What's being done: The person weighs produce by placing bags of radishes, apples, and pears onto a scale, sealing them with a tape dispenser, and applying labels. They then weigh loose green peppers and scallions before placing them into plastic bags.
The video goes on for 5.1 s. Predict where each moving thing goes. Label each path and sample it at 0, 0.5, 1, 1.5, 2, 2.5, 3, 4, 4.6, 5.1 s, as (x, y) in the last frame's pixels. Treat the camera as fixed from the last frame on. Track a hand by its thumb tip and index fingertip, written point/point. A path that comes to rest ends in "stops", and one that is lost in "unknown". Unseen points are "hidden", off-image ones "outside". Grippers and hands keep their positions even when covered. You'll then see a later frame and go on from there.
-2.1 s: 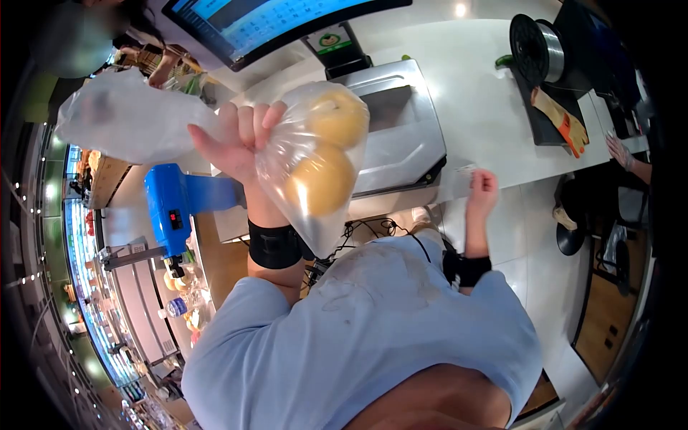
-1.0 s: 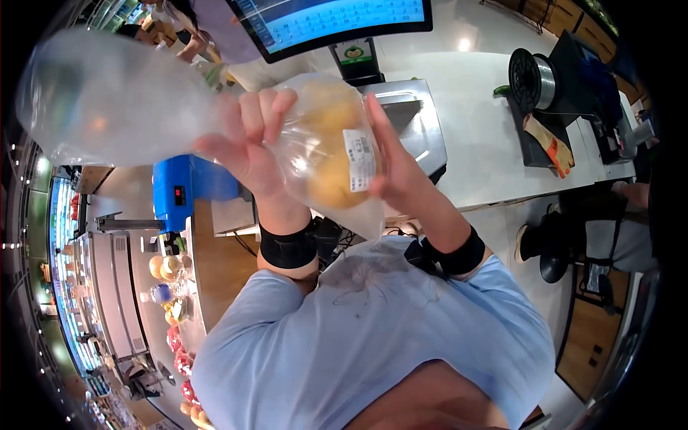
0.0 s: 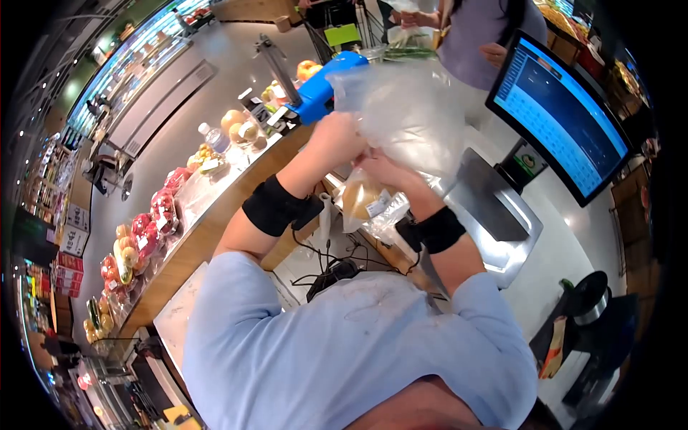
clear bag of yellow pears: (371, 185) (281, 143) (278, 146) (338, 167) (414, 150) (465, 65) hidden hidden hidden hidden
crumpled clear plastic bag: hidden hidden hidden hidden hidden hidden hidden (427, 58) (444, 119) (425, 87)
yellow-orange flat peach: hidden hidden hidden hidden hidden hidden hidden (424, 84) (431, 154) (389, 119)
yellow-orange flat peach with green sticker: hidden hidden hidden hidden hidden hidden hidden hidden (450, 155) (418, 136)
left hand: (363, 141)/(362, 137) (278, 109)/(273, 109) (277, 113)/(274, 117) (345, 129)/(337, 119) (395, 193)/(389, 186) (404, 205)/(405, 205) (454, 244)/(450, 246) (412, 170)/(414, 172) (383, 175)/(385, 178) (400, 156)/(388, 145)
right hand: (352, 157)/(354, 156) (292, 137)/(296, 136) (288, 138)/(291, 140) (346, 145)/(341, 142) (427, 126)/(419, 134) (415, 185)/(414, 195) (456, 242)/(446, 245) (446, 145)/(472, 137) (439, 123)/(466, 131) (460, 105)/(457, 110)

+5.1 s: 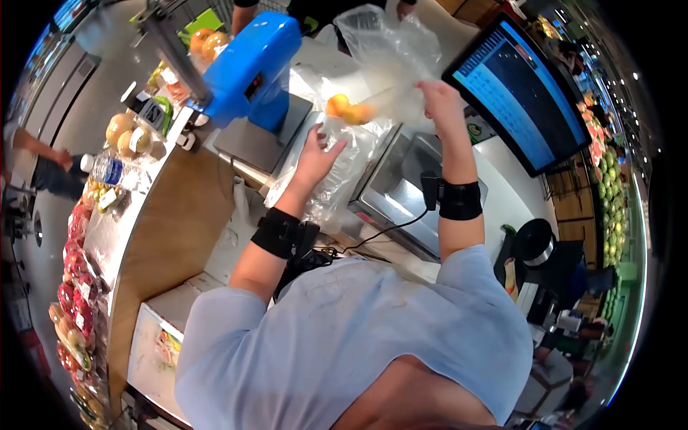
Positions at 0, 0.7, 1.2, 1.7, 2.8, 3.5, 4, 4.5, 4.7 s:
crumpled clear plastic bag: (389, 64) (404, 106) (387, 118) (368, 124) (381, 147) (409, 117) (405, 130) (374, 208) (357, 209)
yellow-orange flat peach: (338, 105) (328, 92) (308, 105) (305, 157) (296, 215) (304, 164) (306, 162) (315, 213) (308, 216)
left hand: (342, 142)/(321, 127) (332, 104)/(322, 86) (305, 100)/(309, 98) (274, 156)/(315, 145) (321, 242)/(310, 164) (288, 183)/(308, 131) (286, 188)/(316, 125) (312, 233)/(321, 185) (308, 235)/(316, 189)
right hand: (423, 84)/(416, 87) (437, 130)/(421, 137) (417, 153)/(402, 146) (396, 135)/(379, 132) (429, 148)/(425, 132) (445, 145)/(435, 141) (463, 165)/(449, 155) (408, 222)/(406, 174) (404, 203)/(400, 191)

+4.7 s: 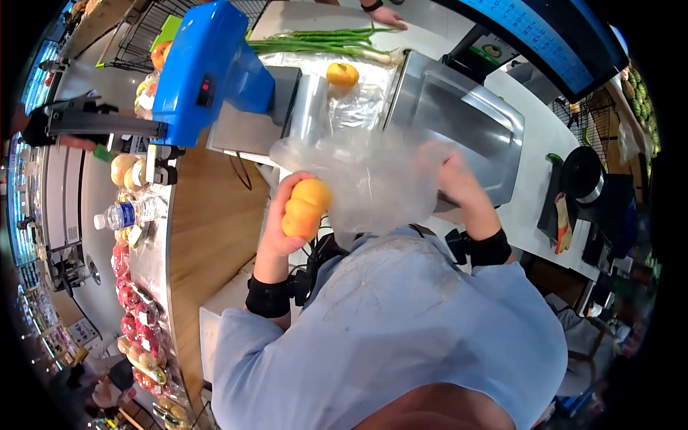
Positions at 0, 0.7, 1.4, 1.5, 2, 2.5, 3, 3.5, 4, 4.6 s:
crumpled clear plastic bag: (365, 183) (340, 47) (324, 29) stops
yellow-orange flat peach: (306, 209) (282, 167) (297, 155) (297, 155) (451, 128) (467, 134) stops
yellow-orange flat peach with green sticker: (342, 75) (342, 75) (338, 69) (338, 68) (502, 156) (502, 165) stops
left hand: (303, 239)/(310, 174) (274, 172)/(283, 149) (305, 170)/(278, 133) (307, 168)/(279, 131) (454, 151)/(457, 108) (467, 152)/(471, 108) (341, 151)/(334, 137) (318, 129)/(319, 126) (312, 116)/(309, 118) (322, 128)/(312, 116)
right hand: (423, 162)/(415, 148) (398, 11)/(404, 15) (325, 77)/(343, 66) (324, 72)/(343, 62) (490, 166)/(514, 139) (493, 179)/(519, 146) (427, 167)/(437, 139) (353, 172)/(355, 160) (346, 193)/(342, 175) (338, 200)/(338, 193)

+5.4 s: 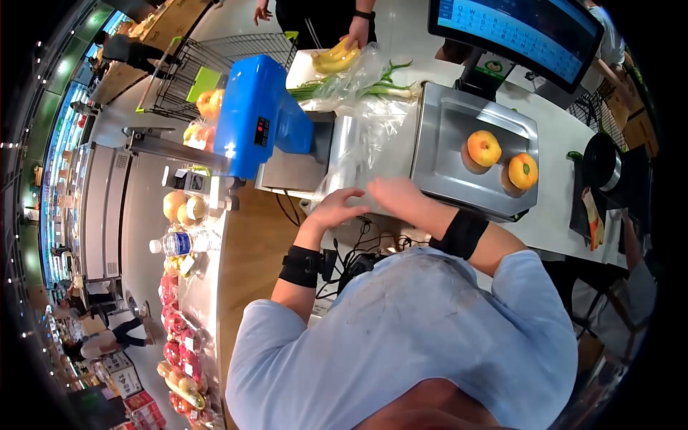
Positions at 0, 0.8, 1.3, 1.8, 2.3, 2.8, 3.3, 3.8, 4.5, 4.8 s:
yellow-orange flat peach: (483, 148) (483, 148) (483, 148) (483, 148) (483, 148) (483, 148) (483, 148) (483, 148) (485, 158) (402, 185)
fresh clear plastic bag: (349, 172) (373, 139) (391, 205) (373, 192) (369, 209) (380, 210) (385, 208) (378, 200) (398, 203) (404, 203)
left hand: (364, 204)/(360, 192) (404, 197)/(393, 185) (397, 193)/(383, 213) (313, 181)/(322, 172) (338, 157)/(333, 176) (357, 161)/(352, 179) (366, 159)/(351, 182) (351, 150)/(345, 165) (379, 148)/(371, 164) (406, 150)/(413, 167)
right hand: (378, 194)/(376, 191) (431, 153)/(437, 131) (403, 223)/(413, 212) (460, 195)/(460, 194) (516, 135)/(523, 121) (483, 26)/(486, 12) (498, 26)/(500, 12) (506, 143)/(511, 121) (494, 176)/(480, 147) (416, 169)/(381, 170)

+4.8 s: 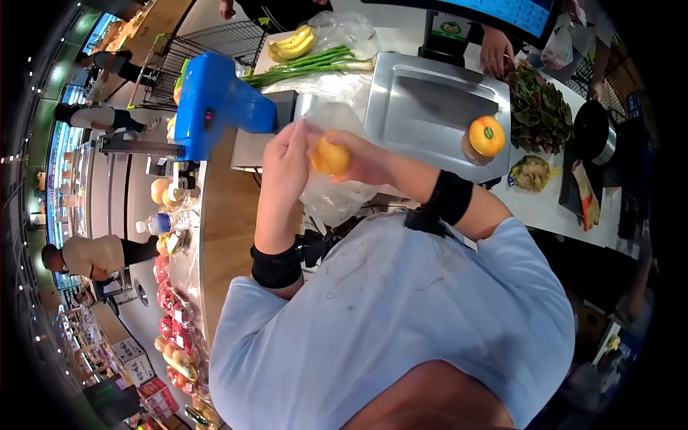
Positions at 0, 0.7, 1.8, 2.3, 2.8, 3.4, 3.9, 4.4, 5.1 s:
yellow-orange flat peach: (330, 155) (346, 159) (325, 155) (335, 140) (345, 126) (334, 109) (361, 95) (335, 113) (271, 226)
yellow-orange flat peach with green sticker: (486, 135) (480, 129) (335, 164) (345, 160) (353, 157) (345, 143) (372, 155) (339, 189) (301, 215)
fresh clear plastic bag: (335, 172) (331, 154) (323, 135) (293, 131) (294, 132) (267, 130) (288, 126) (284, 139) (291, 167)
white price label for peaches: hidden hidden hidden hidden (492, 194) (497, 200) (352, 121) (343, 139) (296, 234)
left hand: (306, 120)/(323, 136) (277, 115)/(292, 111) (258, 106)/(284, 109) (307, 138)/(303, 125) (277, 89)/(288, 96) (229, 78)/(245, 88) (223, 69)/(245, 102) (174, 94)/(199, 130) (254, 146)/(250, 126)
right hand: (328, 137)/(307, 142) (455, 135)/(467, 99) (345, 145)/(355, 118) (308, 163)/(303, 149) (489, 196)/(495, 191) (506, 200)/(506, 199) (352, 134)/(362, 106) (330, 152)/(349, 101) (267, 207)/(250, 205)

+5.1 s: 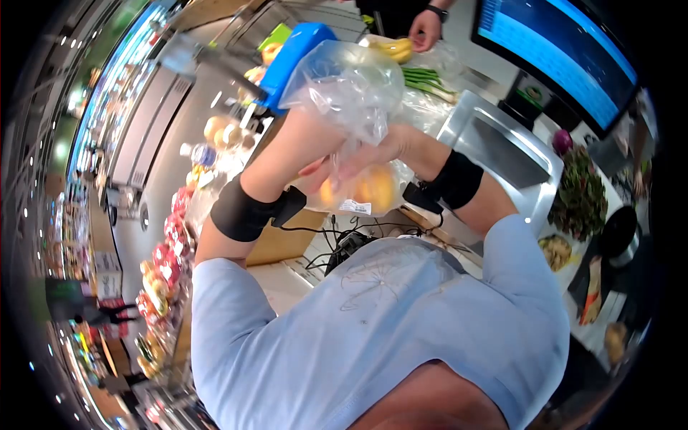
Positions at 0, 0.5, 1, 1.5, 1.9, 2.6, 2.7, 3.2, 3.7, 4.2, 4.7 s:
yellow-orange flat peach: (335, 190) hidden hidden hidden hidden (409, 96) (408, 77) hidden hidden hidden hidden
yellow-orange flat peach with green sticker: (375, 188) hidden hidden hidden hidden (434, 101) (434, 81) hidden hidden hidden hidden
fresh clear plastic bag: (355, 156) (316, 136) (290, 148) (277, 152) (289, 161) (423, 90) (423, 72) outside outside hidden hidden
white price label for peaches: (356, 206) hidden hidden hidden (290, 161) (430, 90) (424, 67) hidden hidden hidden hidden
bunch of scallions: (421, 83) (421, 83) (421, 83) (421, 83) (421, 83) (421, 83) (421, 83) (408, 84) (408, 77) (428, 83) (440, 62)
left hand: (355, 114)/(360, 97) (296, 131)/(293, 123) (251, 112)/(246, 103) (244, 112)/(241, 112) (252, 108)/(250, 100) (367, 111)/(366, 117) (373, 117)/(369, 122) (374, 152)/(364, 136) (367, 145)/(360, 134) (403, 94)/(408, 99) (407, 86)/(409, 88)
right hand: (340, 172)/(322, 165) (304, 156)/(305, 118) (269, 132)/(274, 131) (264, 128)/(268, 133) (278, 136)/(281, 140) (412, 54)/(414, 63) (411, 34)/(419, 39) (420, 84)/(423, 83) (420, 76)/(427, 76) (431, 93)/(433, 101) (448, 95)/(455, 101)

